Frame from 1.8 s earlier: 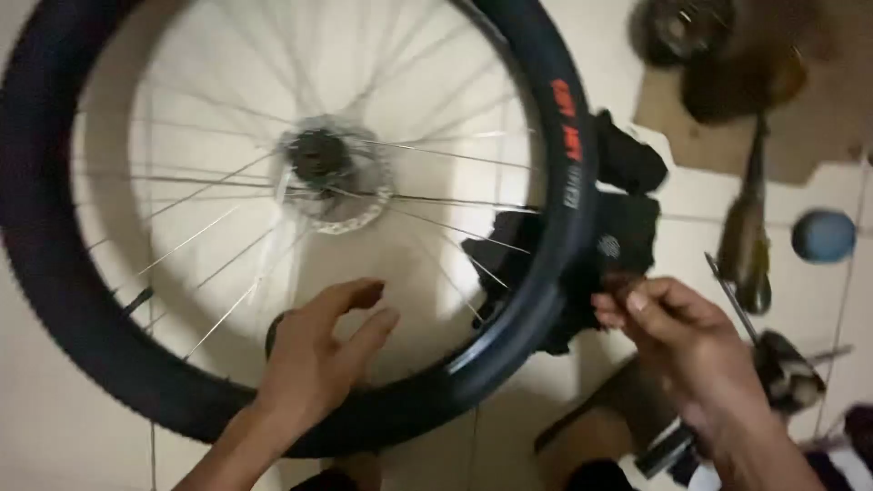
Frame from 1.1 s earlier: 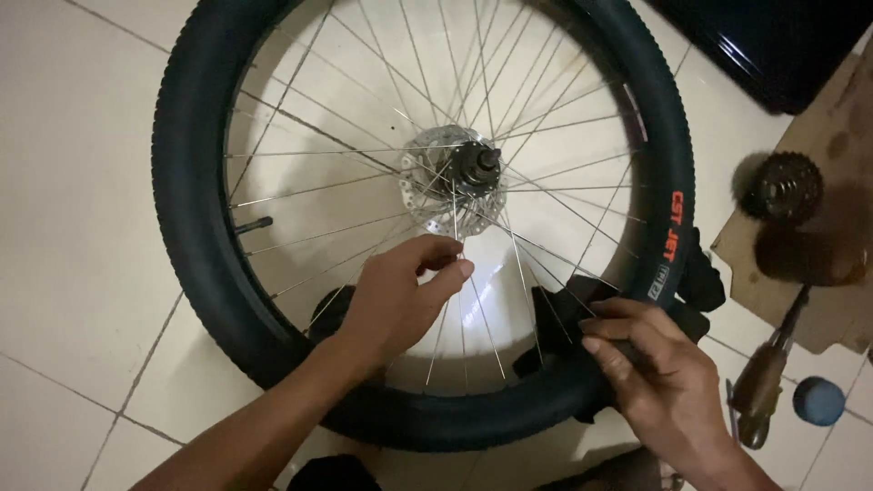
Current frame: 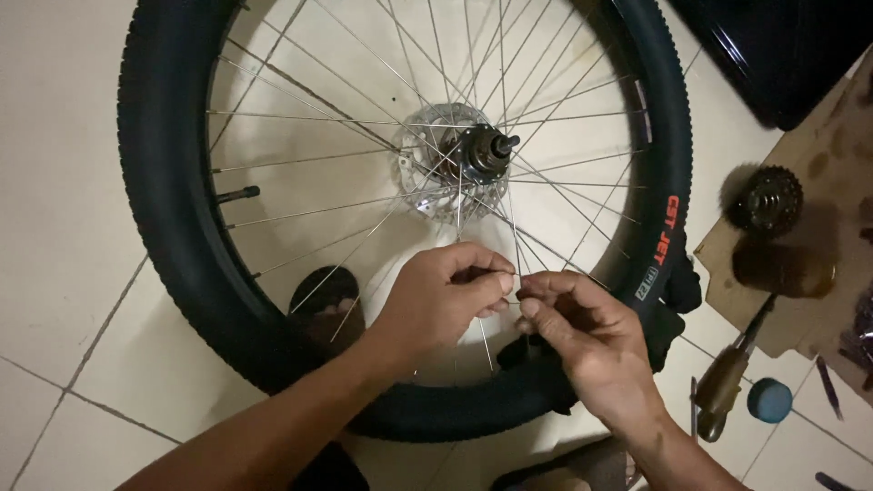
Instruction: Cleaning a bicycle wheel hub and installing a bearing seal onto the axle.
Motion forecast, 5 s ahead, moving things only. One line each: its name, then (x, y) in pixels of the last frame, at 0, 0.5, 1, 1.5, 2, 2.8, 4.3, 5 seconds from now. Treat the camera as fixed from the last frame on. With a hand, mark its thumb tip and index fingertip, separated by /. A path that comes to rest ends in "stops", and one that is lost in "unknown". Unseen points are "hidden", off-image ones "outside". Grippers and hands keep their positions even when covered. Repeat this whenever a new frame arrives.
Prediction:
thin metal wire seal ring: (516, 289) (521, 287) (523, 292) (518, 298) (535, 309) (530, 310) (734, 392) hidden
left hand: (507, 279)/(513, 279) (510, 288)/(516, 288) (511, 291)/(517, 292) (478, 225)/(470, 179) (499, 222)/(483, 159) (478, 232)/(469, 163) (665, 389)/(660, 392) (605, 394)/(601, 405)
right hand: (530, 307)/(525, 291) (533, 288)/(523, 297) (533, 301)/(525, 304) (535, 304)/(525, 308) (552, 313)/(547, 315) (545, 313)/(534, 310) (726, 390)/(715, 391) (712, 426)/(704, 423)

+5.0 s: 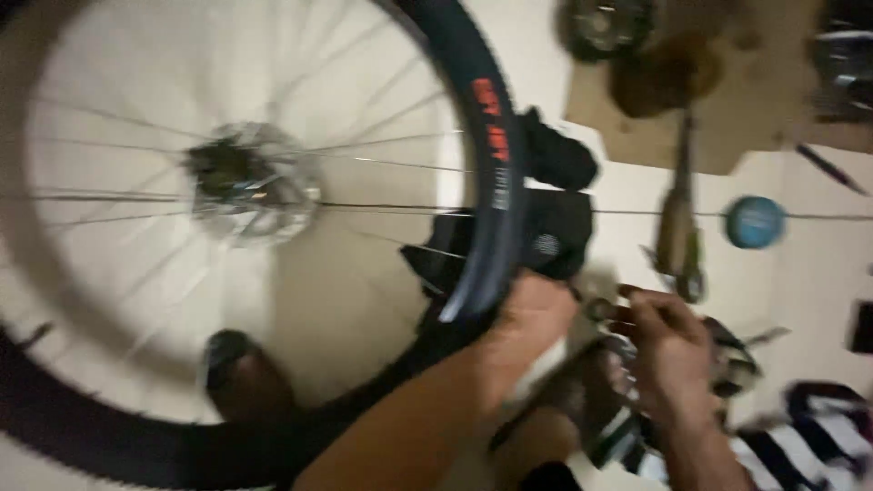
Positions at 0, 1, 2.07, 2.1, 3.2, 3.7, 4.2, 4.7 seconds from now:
small black rag: (559, 157) (559, 157) (557, 141) (556, 137) (191, 223) (186, 210) (139, 210) (171, 196)
left hand: (554, 309)/(553, 322) (384, 367)/(391, 379) (284, 334)/(285, 322) (283, 332)/(283, 322) (233, 333)/(234, 328) (239, 335)/(248, 326) (242, 337)/(253, 331) (236, 335)/(244, 328)
right hand: (635, 297)/(627, 298) (416, 380)/(391, 371) (580, 163)/(590, 153) (583, 157)/(595, 146) (194, 228)/(184, 213) (173, 205)/(191, 197) (151, 222)/(140, 186) (187, 199)/(164, 183)

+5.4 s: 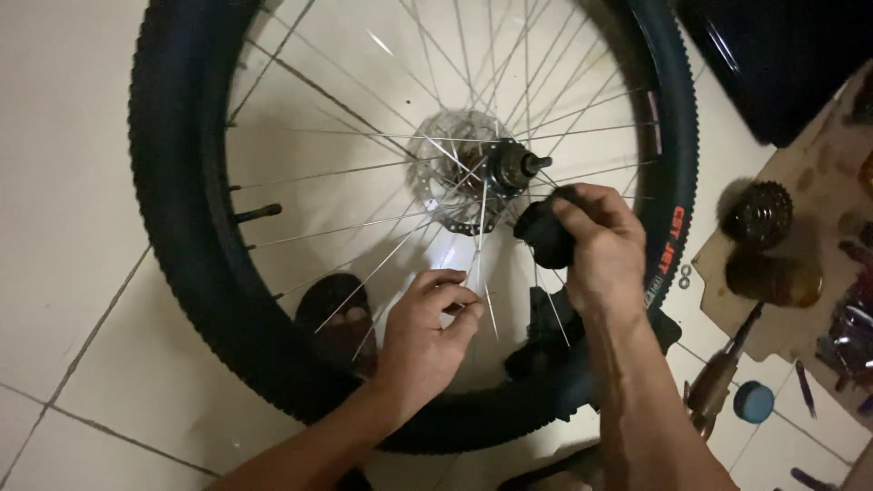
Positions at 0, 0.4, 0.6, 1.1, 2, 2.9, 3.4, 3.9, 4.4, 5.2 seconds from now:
small black rag: (546, 229) (542, 217) (539, 216) (569, 210) (673, 319) hidden hidden hidden hidden hidden
thin metal wire seal ring: (483, 304) (488, 304) (489, 303) (479, 296) (544, 249) (546, 247) (541, 248) (543, 246) (541, 249) (542, 255)
left hand: (478, 310)/(480, 308) (481, 314)/(484, 307) (482, 314)/(486, 308) (468, 307)/(468, 296) (538, 252)/(530, 249) (547, 252)/(533, 248) (540, 240)/(534, 245) (540, 243)/(533, 238) (546, 247)/(533, 241) (542, 255)/(532, 251)
right hand: (557, 204)/(576, 192) (545, 191)/(549, 189) (541, 193)/(538, 197) (571, 186)/(572, 183) (696, 325)/(684, 303) (550, 248)/(549, 238) (550, 238)/(545, 236) (554, 240)/(547, 232) (538, 265)/(548, 237) (546, 259)/(548, 245)

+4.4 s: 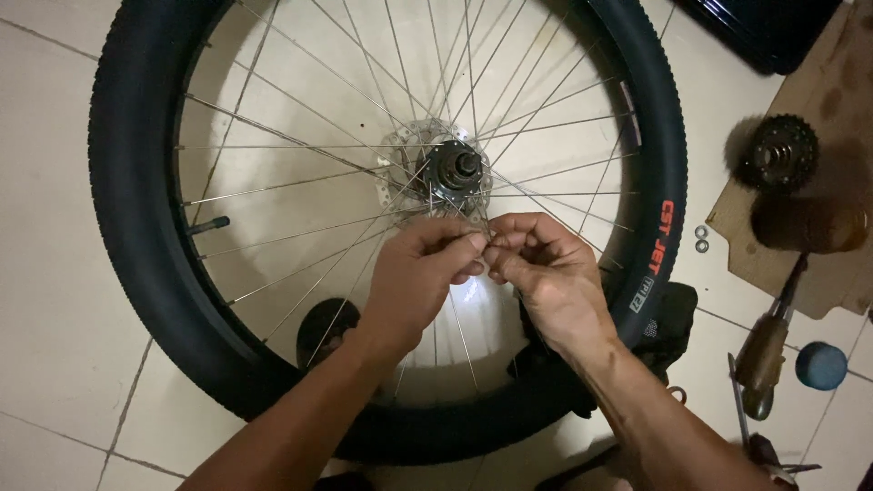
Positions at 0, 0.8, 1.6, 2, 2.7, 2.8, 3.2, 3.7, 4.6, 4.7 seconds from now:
left hand: (482, 236)/(479, 232) (478, 245)/(478, 242) (479, 243)/(476, 243) (476, 237)/(476, 240) (494, 303)/(491, 292) (500, 310)/(501, 303) (520, 328)/(514, 316) (503, 320)/(497, 308) (465, 270)/(469, 264) (456, 256)/(459, 247)
right hand: (484, 255)/(490, 225) (496, 247)/(497, 233) (500, 245)/(498, 235) (500, 246)/(497, 237) (602, 352)/(587, 327) (677, 373)/(669, 341) (686, 426)/(689, 416) (643, 434)/(647, 409) (659, 397)/(659, 390) (654, 389)/(649, 378)

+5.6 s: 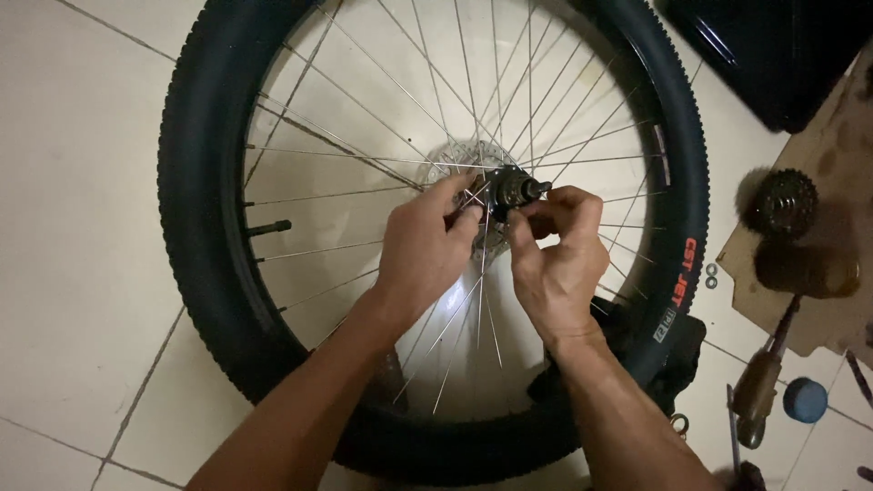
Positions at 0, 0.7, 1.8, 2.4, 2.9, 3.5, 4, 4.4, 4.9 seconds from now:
left hand: (482, 213)/(474, 182) (451, 229)/(444, 196) (454, 246)/(465, 214) (474, 256)/(500, 200) (479, 268)/(504, 212) (511, 270)/(492, 206) (445, 255)/(454, 242) (503, 266)/(491, 212) (509, 262)/(498, 219)
right hand: (517, 214)/(551, 192) (509, 207)/(544, 188) (511, 202)/(537, 183) (517, 209)/(536, 183) (582, 301)/(577, 258) (752, 461)/(747, 456) (689, 442)/(691, 433) (666, 441)/(672, 425) (659, 443)/(668, 420)

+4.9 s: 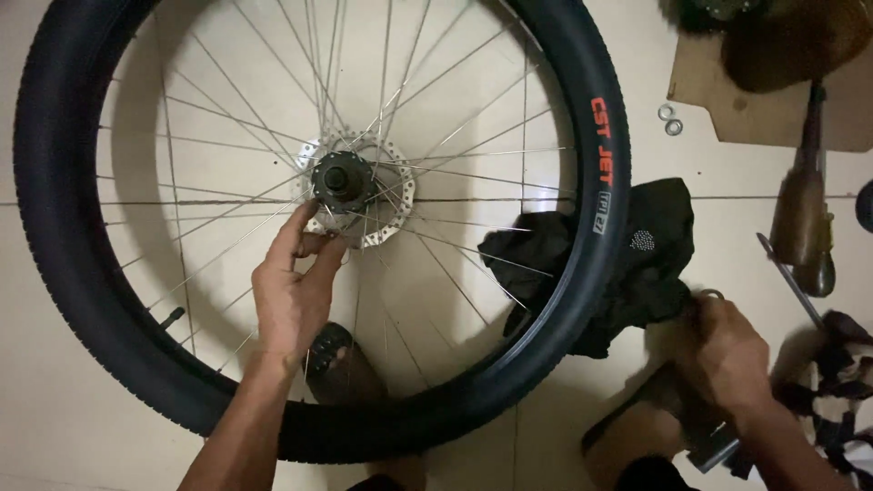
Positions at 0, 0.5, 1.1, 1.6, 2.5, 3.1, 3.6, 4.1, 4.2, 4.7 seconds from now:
left hand: (339, 240)/(317, 205) (346, 249)/(320, 200) (342, 256)/(320, 204) (335, 257)/(311, 199) (321, 254)/(320, 189) stops
right hand: (691, 330)/(698, 299) (667, 266)/(665, 258) (358, 171)/(366, 158) (412, 186)/(409, 187) (444, 230)/(440, 226) (381, 180)/(378, 175) (358, 158)/(361, 159) (375, 178)/(363, 162) (376, 180)/(361, 168) (376, 187)/(362, 167)

